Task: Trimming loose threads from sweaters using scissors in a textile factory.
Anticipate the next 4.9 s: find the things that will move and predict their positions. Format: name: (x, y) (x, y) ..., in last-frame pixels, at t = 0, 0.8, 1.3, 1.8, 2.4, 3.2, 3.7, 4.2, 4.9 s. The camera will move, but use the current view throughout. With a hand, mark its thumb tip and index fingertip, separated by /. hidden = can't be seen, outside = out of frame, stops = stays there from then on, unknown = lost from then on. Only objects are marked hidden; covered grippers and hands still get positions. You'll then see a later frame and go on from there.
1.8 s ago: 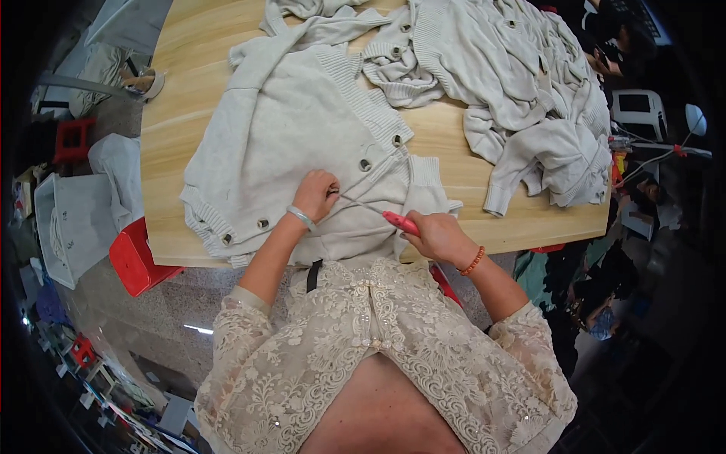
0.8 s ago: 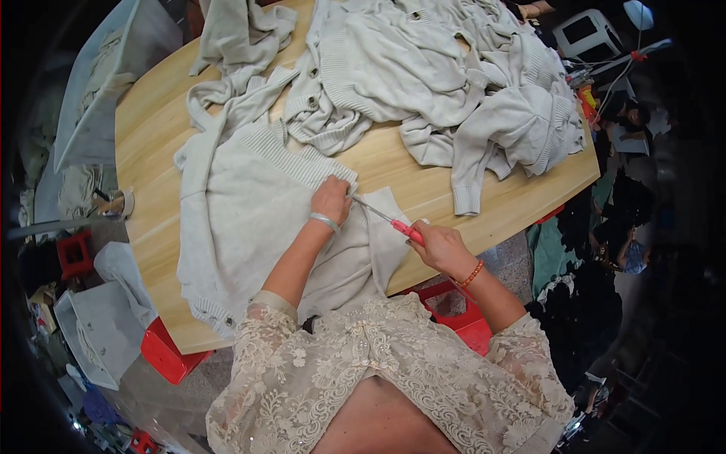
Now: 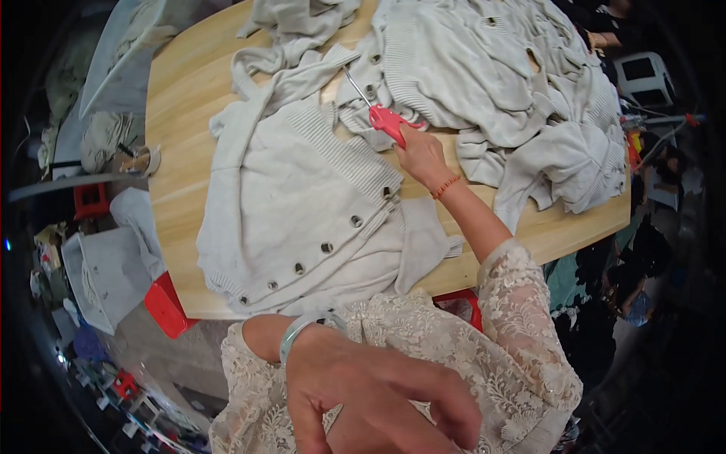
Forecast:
red-handled thread trimmer: (385, 120) (387, 116) (401, 140) (474, 91) (358, 76) (322, 97) (413, 149) (383, 131) (415, 204)
light grey buttoned cardigan: (437, 70) (439, 69) (403, 91) (284, 170) (293, 177) (272, 202) (267, 232) (287, 221) (298, 207)
left hand: outside (319, 171)/(347, 162) (288, 184)/(297, 176) (157, 302)/(157, 292) (227, 230)/(215, 223) (242, 335)/(239, 330) (254, 359)/(253, 353) (232, 318)/(230, 312) (366, 201)/(351, 169)
right hand: (397, 145)/(403, 134) (393, 154)/(397, 151) (401, 161)/(407, 159) (468, 107)/(474, 110) (341, 98)/(356, 100) (331, 125)/(334, 105) (420, 183)/(423, 176) (397, 154)/(406, 146) (422, 219)/(423, 202)

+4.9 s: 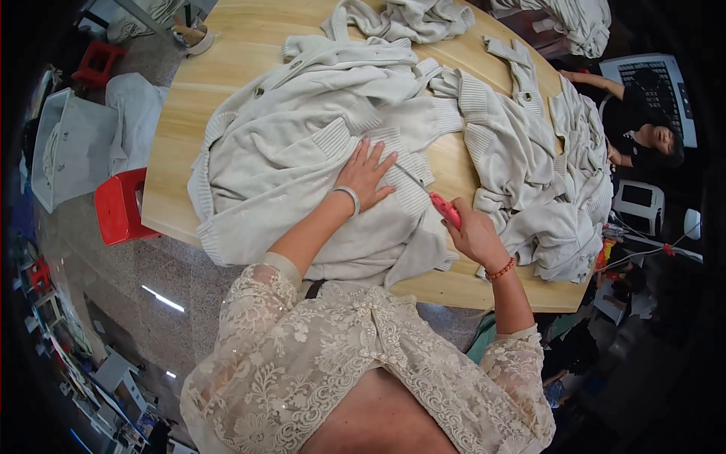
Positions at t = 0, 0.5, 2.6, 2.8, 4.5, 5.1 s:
red-handled thread trimmer: (444, 208) (446, 192) (300, 247) (308, 238) (438, 57) (437, 196)
light grey buttoned cardigan: (318, 165) (307, 168) (300, 166) (335, 155) (295, 151) (329, 159)
left hand: (391, 188)/(394, 153) (392, 187)/(394, 154) (262, 228)/(246, 202) (241, 221)/(228, 198) (198, 123)/(206, 115) (240, 225)/(237, 211)
right hand: (444, 222)/(451, 209) (444, 209)/(452, 199) (313, 262)/(314, 246) (317, 258)/(324, 244) (436, 85)/(445, 75) (439, 215)/(449, 198)

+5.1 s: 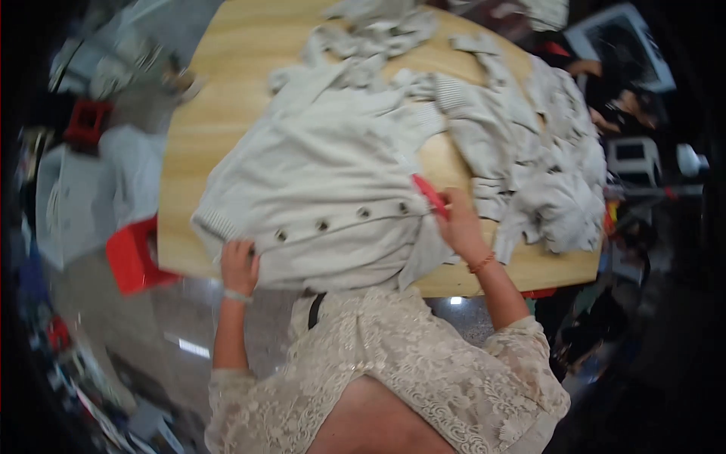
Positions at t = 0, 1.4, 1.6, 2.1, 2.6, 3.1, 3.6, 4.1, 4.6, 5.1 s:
red-handled thread trimmer: (428, 193) (310, 284) (331, 274) (319, 284) (372, 297) (401, 295) (426, 281) (426, 269) (477, 239) (468, 164)
light grey buttoned cardigan: (323, 182) (336, 180) (338, 183) (335, 187) (324, 206) (335, 204) (365, 192) (358, 174) (344, 197) (344, 197)
left hand: (253, 260)/(249, 246) (272, 229)/(270, 223) (277, 220)/(284, 208) (298, 213)/(295, 209) (342, 217)/(349, 199) (369, 223)/(372, 211) (387, 212)/(392, 200) (394, 201)/(399, 196) (427, 226)/(429, 216) (595, 316)/(622, 290)
right hand: (434, 210)/(439, 192) (323, 299)/(328, 294) (336, 291)/(340, 289) (327, 302)/(330, 298) (377, 312)/(382, 307) (397, 306)/(404, 302) (421, 292)/(425, 290) (425, 286)/(427, 286) (474, 246)/(476, 251) (458, 181)/(468, 178)

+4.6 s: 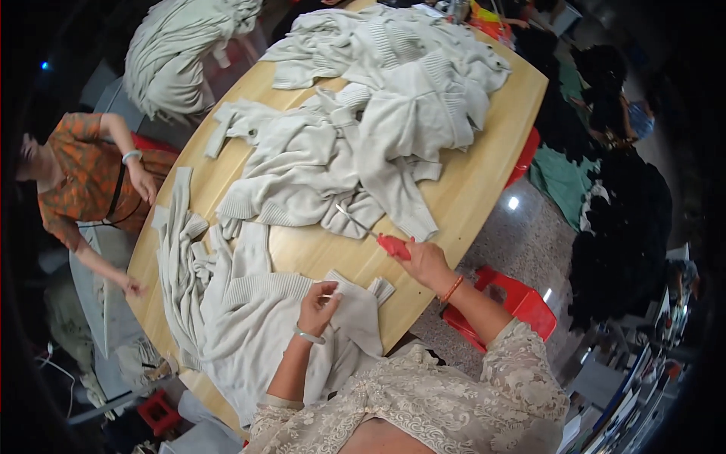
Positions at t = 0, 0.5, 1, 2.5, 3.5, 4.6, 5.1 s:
red-handled thread trimmer: (391, 246) (315, 209) (357, 260) (308, 281) (212, 295) (293, 281) (275, 254)
light grey buttoned cardigan: (181, 267) (181, 267) (181, 267) (166, 351) (236, 354) (254, 348) (274, 340)
left hand: (337, 298)/(333, 286) outside outside (169, 409)/(159, 402) (295, 404)/(287, 405) (315, 418)/(303, 408) (310, 423)/(305, 421)
right hand: (393, 257)/(404, 252) (324, 231)/(330, 216) (364, 277)/(371, 266) (317, 298)/(314, 285) (231, 308)/(232, 296) (304, 302)/(311, 290) (284, 275)/(295, 263)

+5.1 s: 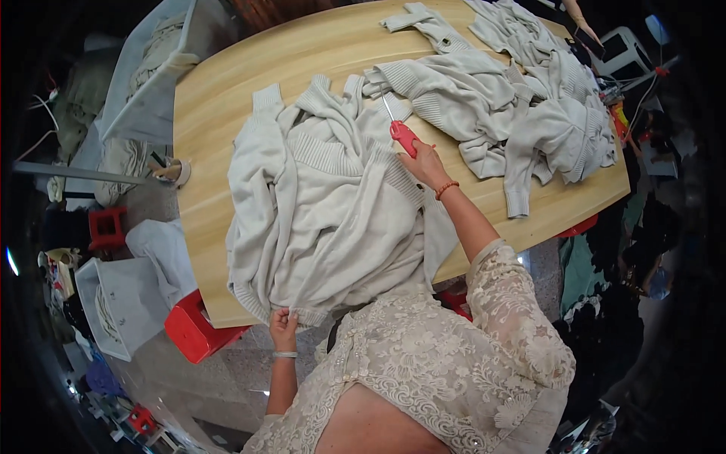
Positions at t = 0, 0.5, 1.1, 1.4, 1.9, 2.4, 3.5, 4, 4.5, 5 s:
red-handled thread trimmer: (404, 136) (394, 134) (420, 149) (455, 167) (377, 262) (421, 228) (366, 303) (346, 319) (360, 225) (239, 142)
light grey buttoned cardigan: (323, 210) (319, 215) (325, 208) (325, 204) (318, 212) (326, 209) (326, 209) (326, 209) (320, 211) (294, 223)
left hand: (295, 314)/(290, 310) (287, 328)/(283, 322) (321, 273)/(313, 257) (394, 205)/(382, 176) (398, 208)/(384, 180) (383, 210)/(374, 184) (312, 300)/(293, 273) (301, 307)/(285, 288) (251, 243)/(247, 240) (316, 288)/(304, 280)
right hand: (399, 158)/(411, 156) (391, 155)/(400, 156) (429, 166)/(436, 157) (456, 179)/(464, 165) (395, 266)/(391, 249) (432, 241)/(434, 228) (376, 315)/(379, 303) (360, 327)/(360, 313) (360, 237)/(381, 235) (246, 176)/(263, 150)

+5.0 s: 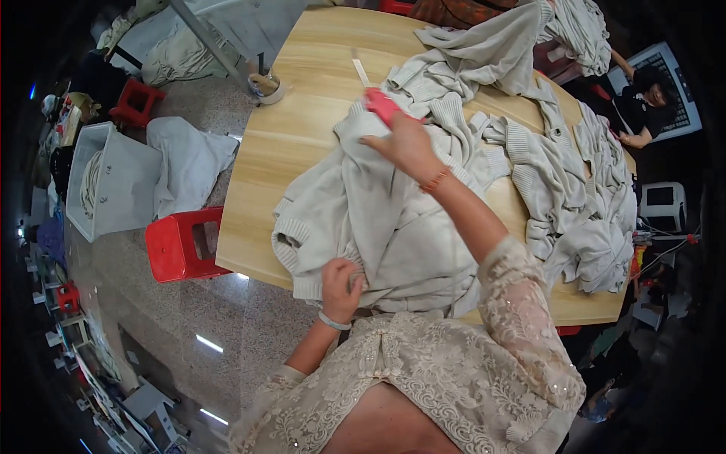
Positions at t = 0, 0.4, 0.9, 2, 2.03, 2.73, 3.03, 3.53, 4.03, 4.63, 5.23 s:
red-handled thread trimmer: (381, 107) (346, 113) (497, 215) (401, 292) (393, 291) (378, 291) (383, 291) (373, 298) (395, 329) (423, 321) (453, 305)
light grey buttoned cardigan: (380, 210) (387, 208) (436, 208) (468, 297) (468, 297) (468, 297) (468, 297) (468, 297) (437, 270) (435, 253) (464, 235)
left hand: (366, 280)/(361, 266) (335, 266)/(328, 253) (318, 246)/(318, 239) (340, 236)/(342, 229) (340, 233)/(342, 227) (342, 216)/(346, 214) (351, 217)/(354, 214) (365, 225)/(367, 223) (361, 272)/(360, 266) (386, 256)/(390, 253) (415, 251)/(418, 244)
right hand: (369, 141)/(395, 129) (357, 134)/(356, 133) (491, 235)/(491, 236) (410, 306)/(412, 307) (398, 307)/(402, 308) (379, 306)/(386, 306) (382, 305)/(388, 305) (373, 311)/(379, 310) (399, 345)/(405, 335) (422, 333)/(429, 331) (458, 318)/(462, 312)

